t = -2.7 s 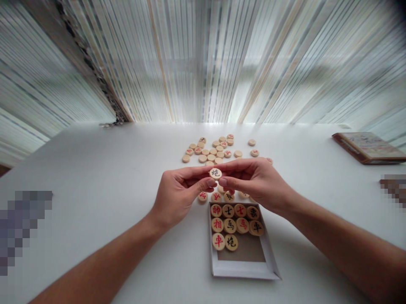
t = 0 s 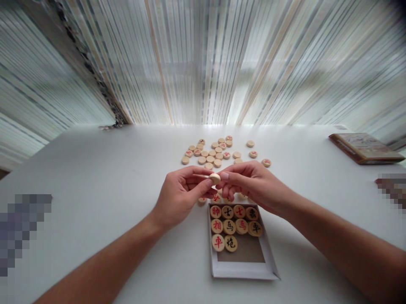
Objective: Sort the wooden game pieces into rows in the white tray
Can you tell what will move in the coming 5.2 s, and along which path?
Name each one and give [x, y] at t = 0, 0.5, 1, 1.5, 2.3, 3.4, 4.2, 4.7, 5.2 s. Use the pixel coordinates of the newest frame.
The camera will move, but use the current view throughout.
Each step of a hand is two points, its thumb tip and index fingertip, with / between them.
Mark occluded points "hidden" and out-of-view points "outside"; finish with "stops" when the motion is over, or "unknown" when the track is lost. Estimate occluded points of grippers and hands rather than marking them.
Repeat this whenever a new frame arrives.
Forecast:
wooden disc with black cannon character: [215, 178] [218, 186] [221, 188] [225, 193] [246, 247] [232, 242] stops
left hand: [223, 184]/[217, 175] [214, 188]/[217, 187] [216, 184]/[213, 178] [226, 192]/[219, 181] [218, 186]/[217, 183] [218, 186]/[218, 184] [184, 158]/[187, 159] [187, 162]/[190, 164] [186, 163]/[189, 166]
right hand: [216, 179]/[214, 187] [214, 200]/[208, 187] [222, 196]/[214, 189] [223, 199]/[220, 194] [249, 255]/[238, 247] [238, 250]/[239, 259] [256, 150]/[254, 158] [261, 160]/[257, 164] [260, 159]/[256, 165]

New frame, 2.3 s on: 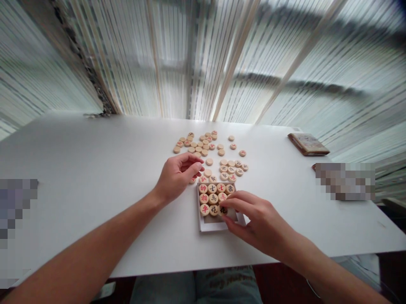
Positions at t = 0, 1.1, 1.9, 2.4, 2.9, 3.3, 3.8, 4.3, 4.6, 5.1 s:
wooden disc with black cannon character: [224, 209] [214, 209] stops
wooden disc with red cannon character: hidden hidden [191, 159] [191, 159] [191, 159] [191, 159] [191, 159] [191, 159] [189, 157] [204, 164]
left hand: [205, 165]/[204, 164] [205, 165]/[204, 166] [177, 145]/[179, 146] [179, 150]/[181, 152] [178, 151]/[180, 153] [177, 150]/[179, 152] [184, 157]/[186, 155] [192, 162]/[192, 158] [191, 159]/[190, 157] [207, 169]/[206, 161]
right hand: [226, 214]/[219, 210] [219, 212]/[219, 219] [234, 140]/[232, 147] [237, 149]/[234, 153] [237, 148]/[234, 153] [240, 144]/[235, 151] [236, 148]/[232, 153] [233, 150]/[230, 155] [233, 150]/[231, 156] [224, 158]/[220, 163]

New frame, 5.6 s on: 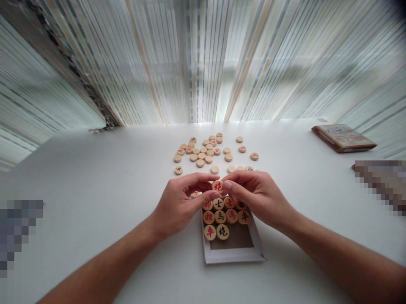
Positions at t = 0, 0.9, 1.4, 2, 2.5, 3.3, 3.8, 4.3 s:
wooden disc with red cannon character: [218, 187] [220, 190] [226, 194] [223, 194] [222, 191] [220, 186] stops
left hand: [221, 194]/[222, 180] [228, 201]/[231, 179] [229, 208]/[237, 181] [230, 202]/[232, 186] [226, 194]/[227, 185] [223, 195]/[220, 178] [221, 193]/[222, 179] [222, 198]/[224, 177]
right hand: [218, 186]/[219, 192] [217, 201]/[218, 190] [217, 207]/[227, 203] [226, 213]/[222, 199] [222, 203]/[218, 194] [221, 197]/[217, 181] [221, 202]/[218, 178] [220, 198]/[221, 201]

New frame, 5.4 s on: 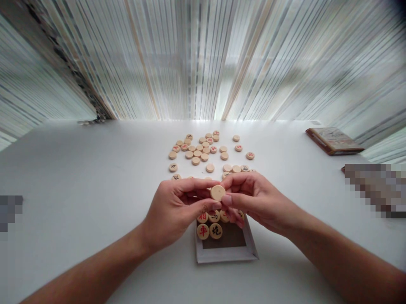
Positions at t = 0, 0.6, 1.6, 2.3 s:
wooden disc with red cannon character: [218, 193] [220, 200] [217, 196] [241, 234]
left hand: [230, 211]/[228, 183] [230, 212]/[235, 190] [209, 194]/[217, 196] [200, 187]/[210, 188]
right hand: [218, 207]/[219, 200] [214, 207]/[224, 209] [210, 212]/[207, 194] [243, 238]/[234, 235]

